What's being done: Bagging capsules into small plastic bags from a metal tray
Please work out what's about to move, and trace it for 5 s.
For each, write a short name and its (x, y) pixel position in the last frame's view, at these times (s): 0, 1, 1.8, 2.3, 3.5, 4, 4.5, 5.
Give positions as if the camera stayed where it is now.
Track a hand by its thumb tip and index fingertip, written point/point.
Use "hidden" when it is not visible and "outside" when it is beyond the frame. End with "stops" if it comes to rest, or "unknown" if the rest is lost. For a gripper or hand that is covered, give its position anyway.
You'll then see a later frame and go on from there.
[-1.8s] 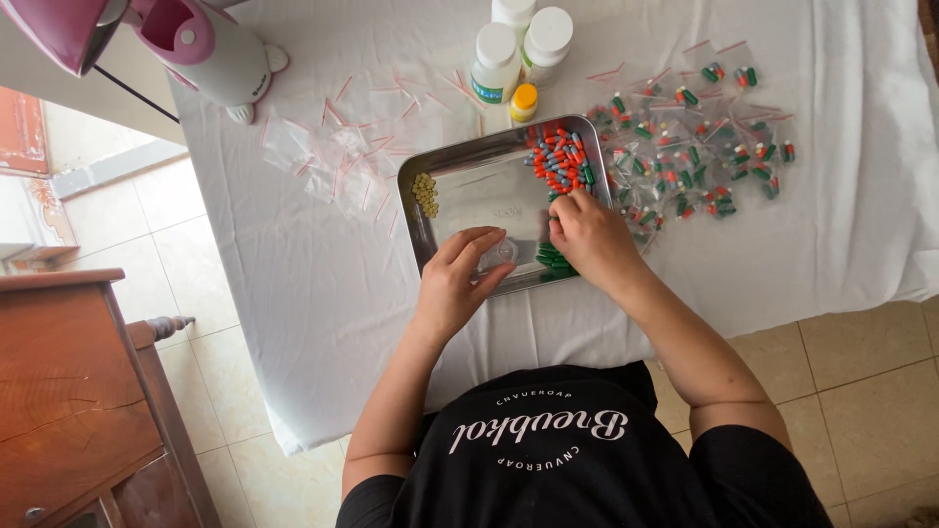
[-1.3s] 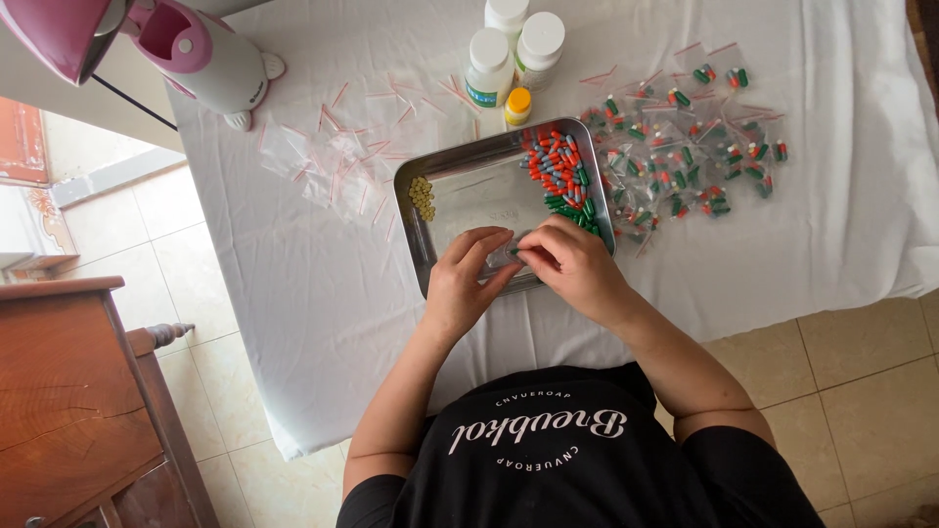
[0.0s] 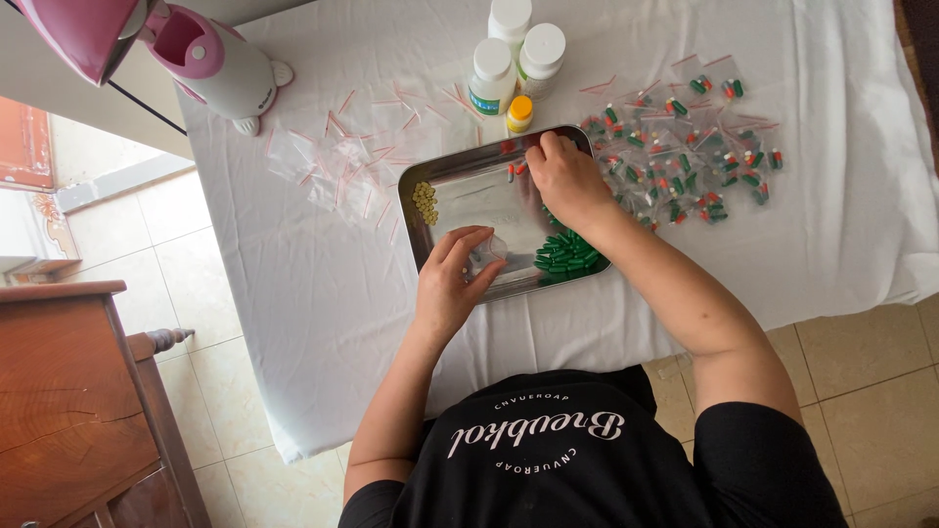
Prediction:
small clear zip bag: (486, 254) (471, 248) (398, 240) (415, 247) (412, 243) (421, 249) (423, 248) (451, 249)
left hand: (502, 261)/(489, 233) (489, 256)/(473, 226) (418, 245)/(392, 221) (436, 252)/(414, 224) (433, 249)/(411, 221) (442, 252)/(419, 225) (445, 251)/(423, 224) (471, 252)/(450, 223)
right hand: (539, 165)/(542, 164) (512, 229)/(512, 229) (452, 234)/(450, 233) (463, 270)/(464, 265) (465, 258)/(460, 252) (453, 261)/(455, 261) (450, 268)/(455, 266) (483, 231)/(481, 223)

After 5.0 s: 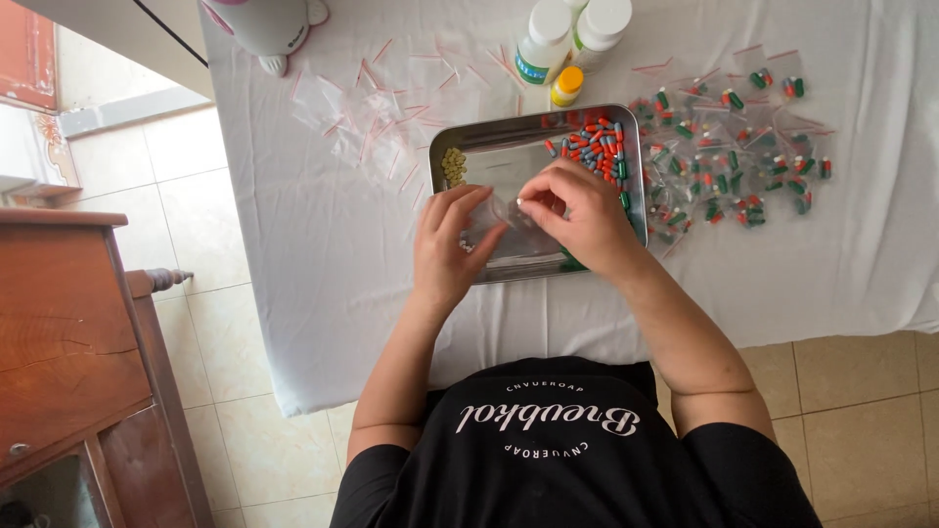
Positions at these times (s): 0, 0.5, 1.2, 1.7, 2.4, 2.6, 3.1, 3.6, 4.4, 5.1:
small clear zip bag: (484, 219) (500, 225) (530, 224) (539, 248) (543, 248) (545, 246) (550, 244) (657, 200) (756, 148) hidden
small clear zip bag: hidden hidden hidden hidden hidden hidden hidden hidden (384, 168) (539, 254)
left hand: (504, 224)/(488, 191) (517, 231)/(505, 196) (534, 228)/(532, 198) (544, 233)/(539, 229) (535, 234)/(530, 234) (536, 236)/(528, 234) (534, 241)/(532, 239) (434, 176)/(434, 173) (394, 161)/(387, 159) (531, 259)/(526, 238)
right hand: (521, 203)/(520, 195) (516, 226)/(518, 217) (541, 210)/(540, 210) (543, 229)/(544, 237) (544, 234)/(546, 236) (544, 234)/(550, 236) (553, 237)/(557, 237) (674, 174)/(674, 170) (756, 154)/(771, 125) (559, 257)/(556, 248)

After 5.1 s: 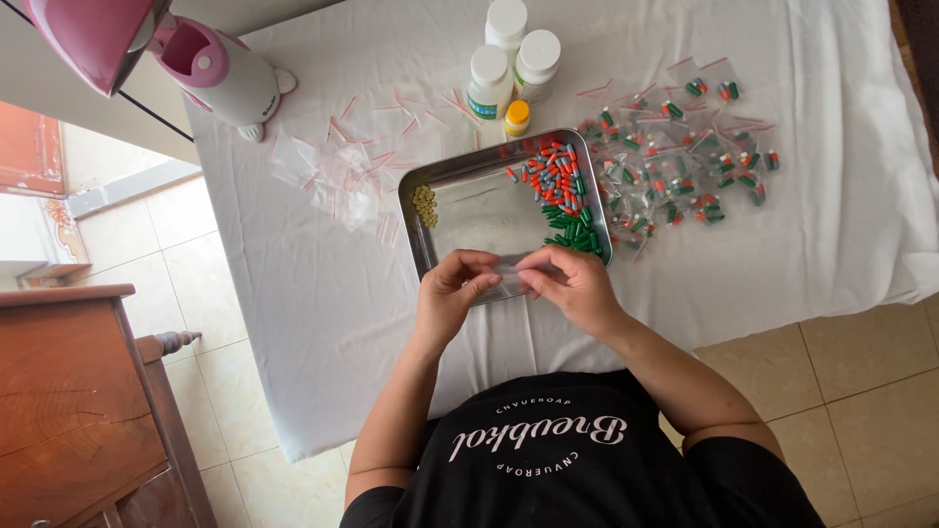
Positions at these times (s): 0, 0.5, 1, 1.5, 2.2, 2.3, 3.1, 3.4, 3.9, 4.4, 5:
small clear zip bag: (506, 274) (509, 274) (514, 237) (508, 226) (495, 227) (497, 245) (501, 258) (503, 262) (507, 269) (479, 256) (481, 257)
left hand: (501, 280)/(493, 261) (505, 268)/(501, 268) (509, 262)/(507, 255) (506, 256)/(504, 248) (498, 254)/(495, 261) (496, 255)/(491, 263) (510, 268)/(509, 229) (512, 274)/(512, 243) (518, 278)/(512, 262) (489, 260)/(486, 239) (493, 262)/(488, 238)
right hand: (524, 275)/(520, 266) (542, 266)/(547, 242) (514, 263)/(514, 253) (513, 253)/(510, 246) (511, 246)/(507, 246) (514, 244)/(510, 246) (515, 259)/(515, 251) (506, 262)/(510, 257) (504, 278)/(518, 271) (533, 242)/(535, 239) (550, 242)/(549, 235)

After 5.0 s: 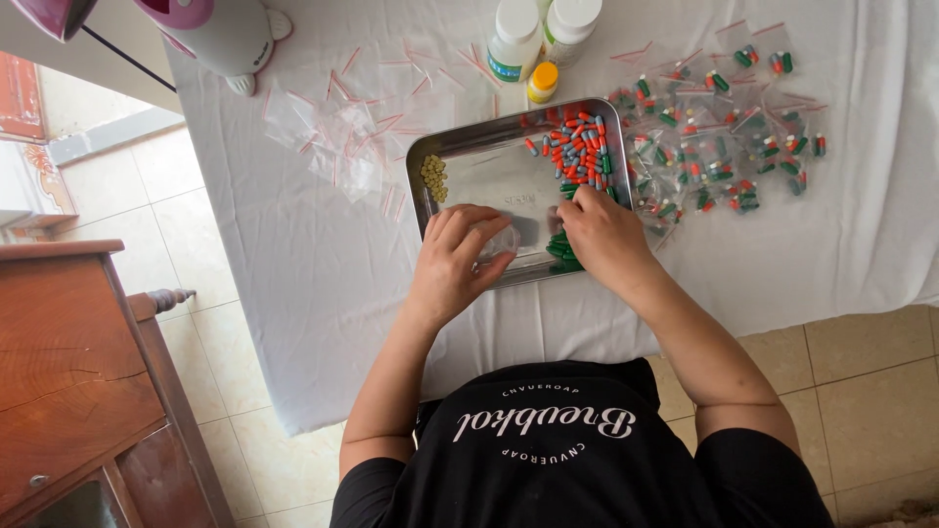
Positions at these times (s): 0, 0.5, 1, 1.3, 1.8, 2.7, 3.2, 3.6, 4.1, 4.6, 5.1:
small clear zip bag: (499, 242) (508, 235) (510, 230) (501, 229) (496, 223) (504, 239) (502, 244) (505, 250) (418, 229) (411, 235) (422, 226)
green capsule: hidden (566, 188) (516, 227) (502, 226) hidden hidden hidden hidden hidden hidden hidden
left hand: (512, 248)/(509, 222) (520, 240)/(513, 212) (521, 239)/(513, 209) (514, 234)/(506, 206) (505, 230)/(495, 200) (513, 237)/(509, 211) (513, 241)/(510, 216) (515, 247)/(517, 221) (438, 227)/(417, 200) (429, 235)/(409, 210) (437, 230)/(419, 207)
right hand: (569, 223)/(569, 215) (573, 217)/(569, 208) (540, 212)/(535, 203) (547, 184)/(543, 172) (527, 156)/(534, 155) (522, 230)/(514, 225) (519, 248)/(508, 235) (523, 258)/(504, 256) (524, 212)/(510, 199) (452, 196)/(453, 191) (452, 193)/(458, 190)

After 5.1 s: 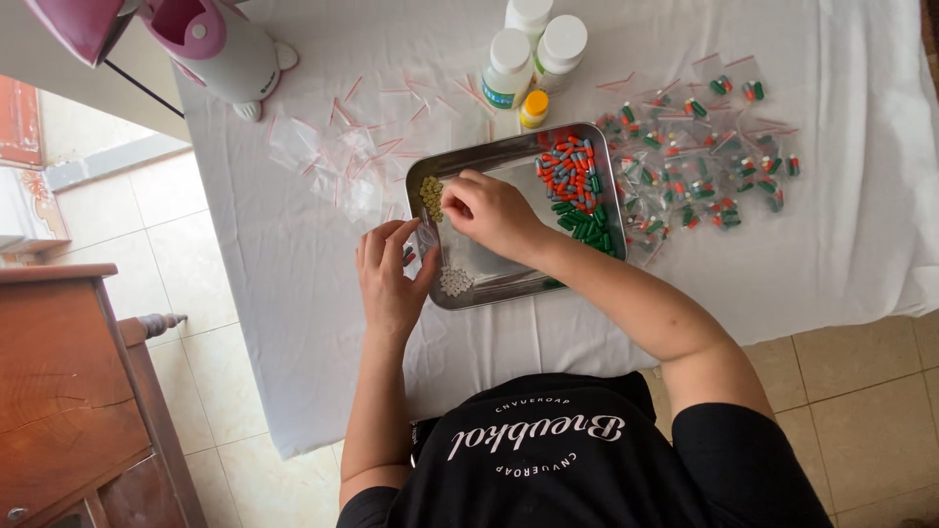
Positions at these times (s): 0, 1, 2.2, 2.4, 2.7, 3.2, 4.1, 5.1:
small clear zip bag: (420, 242) (401, 245) (477, 247) (488, 241) (504, 235) (520, 224) (532, 252) (537, 247)
left hand: (434, 246)/(417, 224) (419, 244)/(398, 219) (494, 246)/(483, 217) (501, 245)/(490, 215) (505, 241)/(496, 201) (520, 247)/(511, 206) (534, 242)/(530, 238) (523, 248)/(517, 244)
right hand: (448, 210)/(454, 208) (475, 282)/(471, 271) (501, 231)/(501, 223) (510, 227)/(506, 212) (522, 230)/(520, 228) (535, 217)/(532, 219) (534, 239)/(534, 249) (535, 241)/(539, 243)

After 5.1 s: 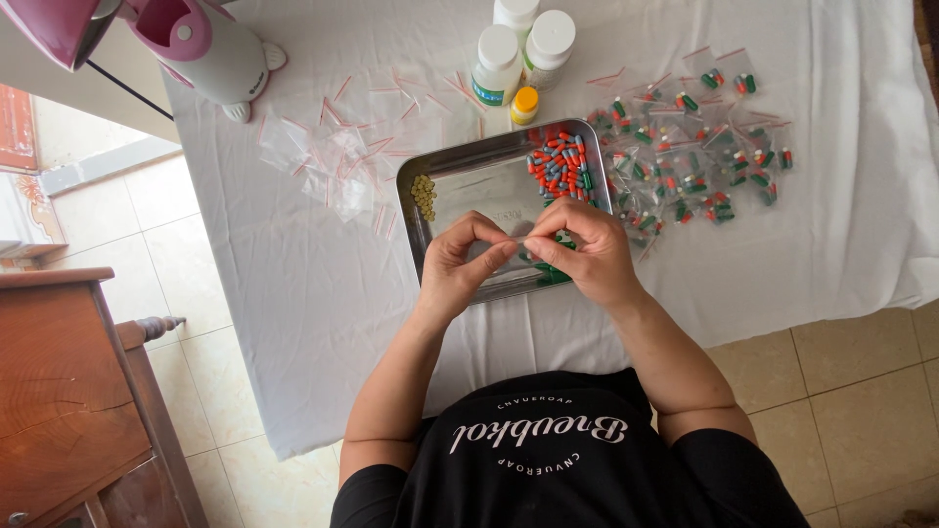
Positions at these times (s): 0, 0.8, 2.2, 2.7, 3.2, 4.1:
small clear zip bag: (527, 248) (697, 141) hidden hidden hidden hidden
small clear zip bag: hidden hidden (515, 217) (502, 231) (499, 227) (503, 246)
left hand: (513, 249)/(507, 245) (367, 203)/(359, 190) (502, 251)/(494, 244) (516, 241)/(511, 234) (509, 240)/(510, 235) (496, 246)/(496, 250)
right hand: (524, 242)/(528, 244) (694, 150)/(716, 129) (536, 227)/(531, 211) (524, 241)/(510, 216) (525, 242)/(513, 218) (509, 243)/(506, 240)

